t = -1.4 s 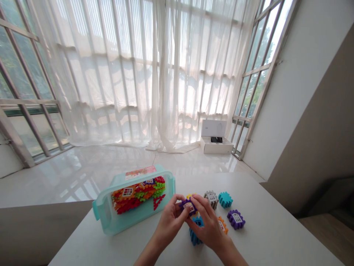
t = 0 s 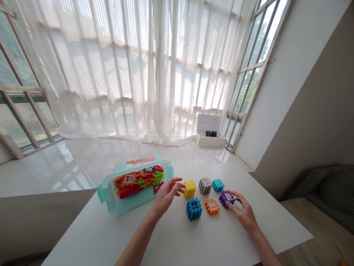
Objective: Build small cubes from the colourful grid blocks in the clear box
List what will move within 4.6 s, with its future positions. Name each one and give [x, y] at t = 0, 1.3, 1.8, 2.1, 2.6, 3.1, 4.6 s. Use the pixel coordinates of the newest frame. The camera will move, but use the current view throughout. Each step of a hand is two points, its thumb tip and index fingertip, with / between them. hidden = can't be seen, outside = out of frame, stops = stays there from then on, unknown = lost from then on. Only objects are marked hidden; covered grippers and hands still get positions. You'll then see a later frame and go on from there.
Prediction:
purple tile with white window: [148, 171] [148, 171] [148, 171] [148, 171] [147, 172] [158, 174] [173, 180]
left hand: [180, 182]/[182, 181] [180, 183]/[181, 182] [175, 181]/[174, 185] [154, 179]/[157, 172] [144, 179]/[147, 174] [152, 180]/[156, 173] [171, 183]/[169, 181]
right hand: [228, 202]/[229, 193] [226, 203]/[227, 195] [224, 179]/[227, 172] [214, 179]/[213, 174] [210, 186]/[207, 180] [209, 187]/[206, 182] [210, 188]/[206, 184]

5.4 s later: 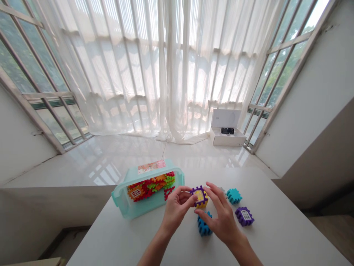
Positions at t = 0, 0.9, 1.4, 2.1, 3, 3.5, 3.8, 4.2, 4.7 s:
purple tile with white window: [199, 196] [247, 213] stops
solid orange tile: hidden hidden hidden hidden [161, 183] [191, 193] [196, 194] [199, 198] [197, 200]
left hand: [198, 196]/[192, 192] [179, 190]/[179, 194] [180, 190]/[180, 194] [180, 191]/[181, 194] [164, 189]/[168, 186] [185, 207]/[188, 211] [189, 206]/[192, 209] [195, 204]/[193, 199] [196, 202]/[198, 202]
right hand: [200, 208]/[205, 189] [246, 218]/[252, 205] [245, 220]/[246, 208] [245, 221]/[247, 207] [228, 197]/[227, 192] [207, 211]/[203, 196] [206, 208]/[201, 199] [204, 206]/[205, 203] [205, 207]/[204, 200]

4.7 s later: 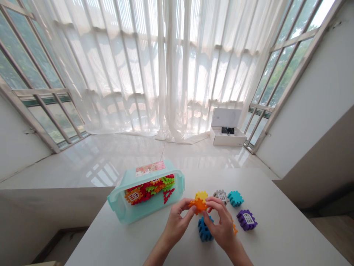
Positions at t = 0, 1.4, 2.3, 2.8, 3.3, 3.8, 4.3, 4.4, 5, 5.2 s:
solid orange tile: [199, 205] [247, 226] [242, 230] [232, 229] [229, 227] stops
left hand: [197, 207]/[199, 206] [177, 192]/[180, 195] [175, 192]/[176, 197] [176, 193]/[177, 197] [177, 194]/[178, 198] [175, 193]/[177, 196] [159, 188]/[161, 179] [160, 188]/[161, 180] [156, 189]/[156, 187] [155, 189]/[154, 187]
right hand: [206, 212]/[206, 205] [244, 235]/[248, 220] [238, 235]/[243, 226] [231, 235]/[232, 224] [229, 233]/[230, 221] [229, 234]/[230, 221] [233, 236]/[233, 224] [234, 236]/[233, 225] stops

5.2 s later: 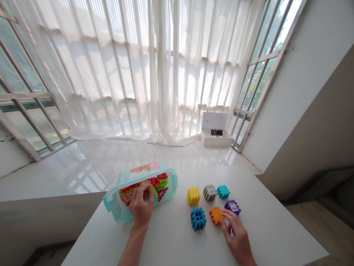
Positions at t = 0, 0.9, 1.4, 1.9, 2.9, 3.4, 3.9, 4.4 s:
orange tile with white window: [147, 185] [156, 186] [157, 188] [157, 189] [181, 198] [187, 211] [217, 213] [218, 213]
left hand: [149, 188]/[149, 187] [156, 190]/[160, 185] [162, 190]/[162, 188] [162, 188]/[161, 188] [182, 201]/[177, 199] [191, 216]/[187, 212] [172, 191]/[172, 193] [165, 188]/[165, 191]
right hand: [223, 222]/[221, 215] [224, 222]/[220, 216] [224, 223]/[220, 217] [224, 222]/[220, 217] [223, 223]/[220, 216] [190, 220]/[189, 207] [219, 221]/[221, 210] [218, 221]/[220, 212]

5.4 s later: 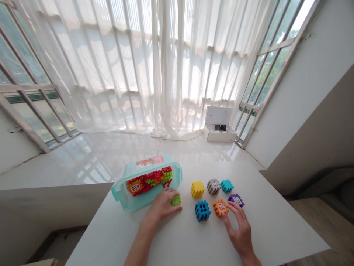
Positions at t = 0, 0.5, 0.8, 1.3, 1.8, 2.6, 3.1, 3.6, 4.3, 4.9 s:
lime green window tile: [176, 200] [176, 201] [181, 197] [190, 191] [186, 198] [182, 212] stops
red tile with white window: hidden hidden hidden hidden hidden hidden hidden [156, 179] [177, 187] [187, 196]
left hand: [181, 207]/[180, 199] [180, 192]/[176, 202] [181, 189]/[178, 197] [185, 193]/[185, 194] [186, 211]/[186, 194] [183, 229]/[182, 209] [163, 184]/[165, 181] [158, 183]/[160, 177] [174, 187]/[170, 183] [182, 193]/[179, 191]
right hand: [225, 214]/[226, 206] [230, 213]/[228, 207] [213, 192]/[210, 186] [192, 192]/[190, 187] [193, 193]/[193, 186] [214, 179]/[212, 178] [223, 174]/[220, 175] [222, 174]/[219, 175] [212, 180]/[209, 181] [191, 197]/[188, 193]

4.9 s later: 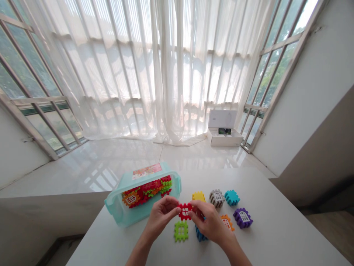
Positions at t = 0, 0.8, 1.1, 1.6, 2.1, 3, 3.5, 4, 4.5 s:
red tile with white window: [186, 211] [193, 201] [193, 200] [191, 204] [185, 204] [180, 208] stops
left hand: [181, 207]/[177, 205] [159, 207]/[165, 202] [157, 204]/[164, 199] [172, 200]/[173, 197] [185, 212]/[183, 197] [178, 216]/[178, 205] [182, 223]/[181, 216] [182, 236]/[180, 229] [181, 219]/[179, 217]
right hand: [191, 213]/[188, 208] [198, 203]/[196, 199] [199, 202]/[196, 196] [197, 203]/[192, 195] [191, 210]/[192, 197] [207, 198]/[204, 191] [210, 196]/[207, 190] stops

